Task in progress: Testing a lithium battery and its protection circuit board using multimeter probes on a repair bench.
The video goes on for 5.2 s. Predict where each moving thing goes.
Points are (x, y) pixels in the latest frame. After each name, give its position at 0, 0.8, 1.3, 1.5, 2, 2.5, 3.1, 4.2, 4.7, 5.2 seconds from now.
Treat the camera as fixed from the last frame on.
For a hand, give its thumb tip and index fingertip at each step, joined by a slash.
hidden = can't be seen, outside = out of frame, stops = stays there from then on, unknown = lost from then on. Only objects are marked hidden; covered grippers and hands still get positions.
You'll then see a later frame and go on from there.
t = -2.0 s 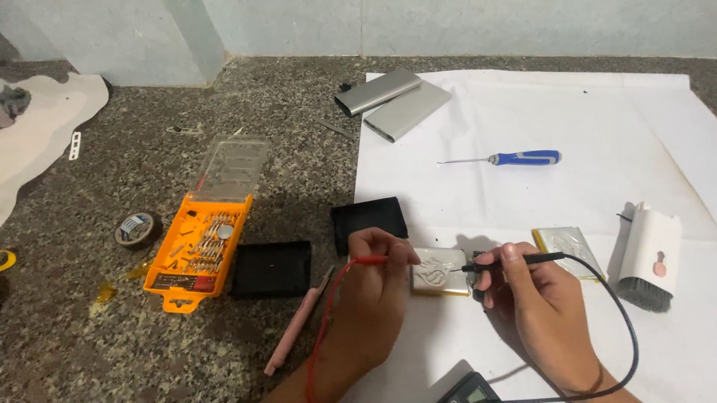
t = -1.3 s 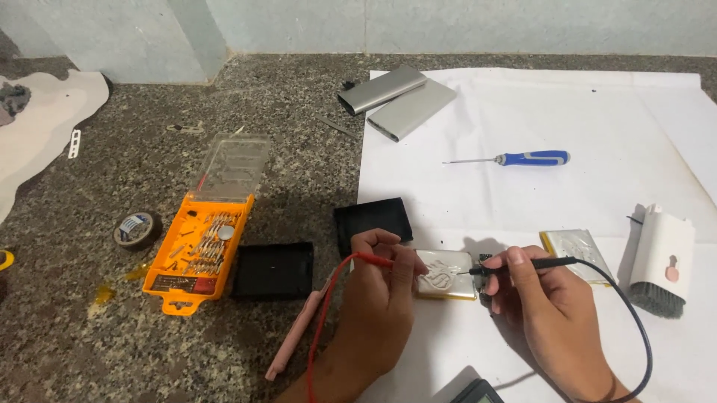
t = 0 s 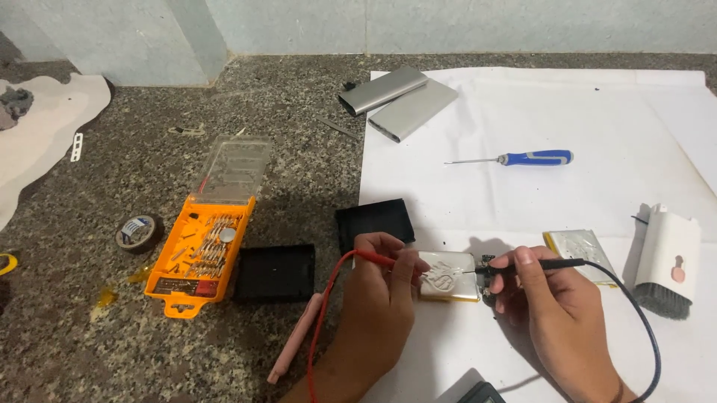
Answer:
black multimeter probe: (531, 265) (526, 268) (524, 269) (526, 269) (527, 272) (530, 278) (529, 275) (521, 274) (516, 276) (509, 271)
right hand: (520, 250)/(492, 268) (515, 253)/(487, 268) (492, 266)/(485, 289) (493, 265)/(490, 280) (494, 267)/(492, 276) (493, 273)/(481, 278) (493, 271)/(482, 271) (487, 270)/(481, 279) (482, 272)/(479, 279) (473, 268)/(470, 275)

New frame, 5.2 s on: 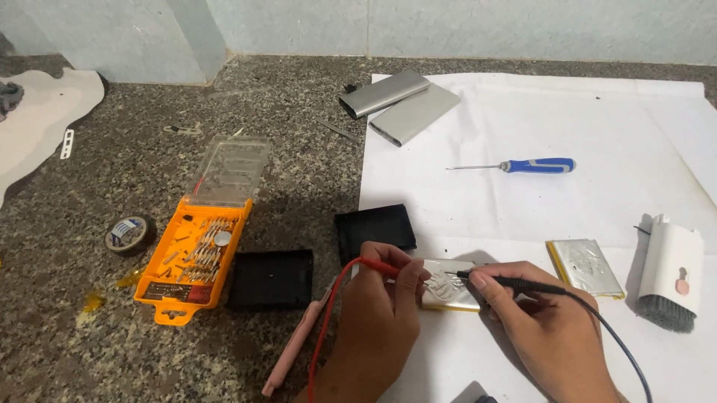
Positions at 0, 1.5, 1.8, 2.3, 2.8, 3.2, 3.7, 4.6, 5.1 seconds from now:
black multimeter probe: (512, 282) (532, 284) (533, 284) (529, 282) (525, 282) (515, 286) (523, 288) (524, 288) (517, 287)
right hand: (475, 279)/(471, 285) (497, 274)/(494, 284) (500, 273)/(495, 283) (493, 274)/(492, 281) (490, 276)/(489, 283) (480, 281)/(477, 282) (489, 278)/(490, 287) (488, 277)/(485, 289) (483, 280)/(479, 287)

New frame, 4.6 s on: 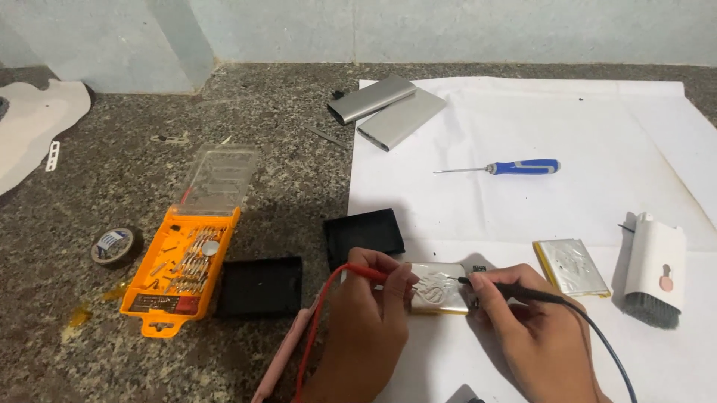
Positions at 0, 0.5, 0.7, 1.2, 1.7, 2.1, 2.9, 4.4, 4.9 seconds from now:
black multimeter probe: (512, 291) (505, 290) (501, 291) (515, 290) (512, 288) (521, 289) (518, 289) (525, 283) (526, 281)
right hand: (477, 280)/(475, 292) (472, 284)/(469, 291) (468, 284)/(464, 289) (480, 277)/(479, 290) (476, 279)/(474, 286) (484, 275)/(482, 289) (481, 280)/(480, 285) (503, 269)/(496, 283) (502, 267)/(496, 287)

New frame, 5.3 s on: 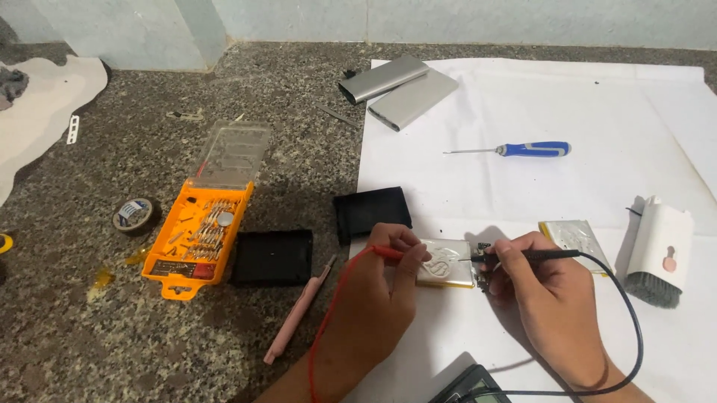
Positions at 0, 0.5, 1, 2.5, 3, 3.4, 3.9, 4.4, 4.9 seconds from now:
red multimeter probe: (394, 254) hidden hidden (379, 251) (393, 247) stops
black multimeter probe: (527, 255) (533, 275) (512, 317) (531, 259) stops
left hand: (419, 246)/(419, 254) outside/(481, 402) outside (393, 233)/(382, 221) (410, 233)/(418, 233) (411, 236)/(416, 238) (409, 235)/(413, 241) (415, 236)/(411, 239) (413, 235)/(408, 234)
right hand: (504, 241)/(496, 265) (529, 260)/(494, 268) (500, 292)/(462, 305) (515, 245)/(493, 263) (511, 246)/(494, 263) (509, 244)/(492, 263) stops

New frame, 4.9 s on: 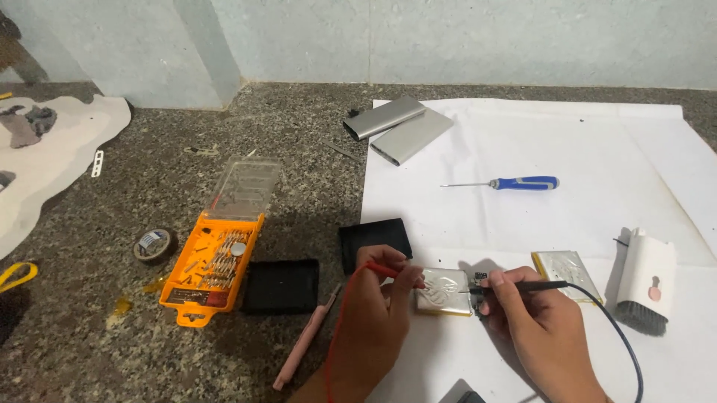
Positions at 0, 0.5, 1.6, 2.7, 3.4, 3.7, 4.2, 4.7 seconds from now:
right hand: (498, 275)/(484, 293) (496, 272)/(482, 292) (491, 278)/(476, 300) (488, 282)/(469, 307) (497, 275)/(486, 306) (494, 277)/(476, 300) (495, 278)/(479, 309) (496, 277)/(478, 308)

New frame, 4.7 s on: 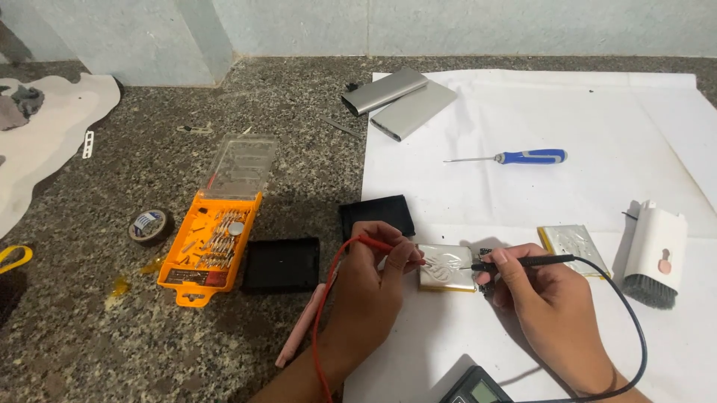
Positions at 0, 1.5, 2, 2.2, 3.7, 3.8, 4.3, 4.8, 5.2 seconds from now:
right hand: (501, 251)/(482, 283) (504, 249)/(487, 280) (502, 249)/(490, 268) (503, 250)/(492, 265) (504, 250)/(489, 274) (503, 250)/(490, 271) stops

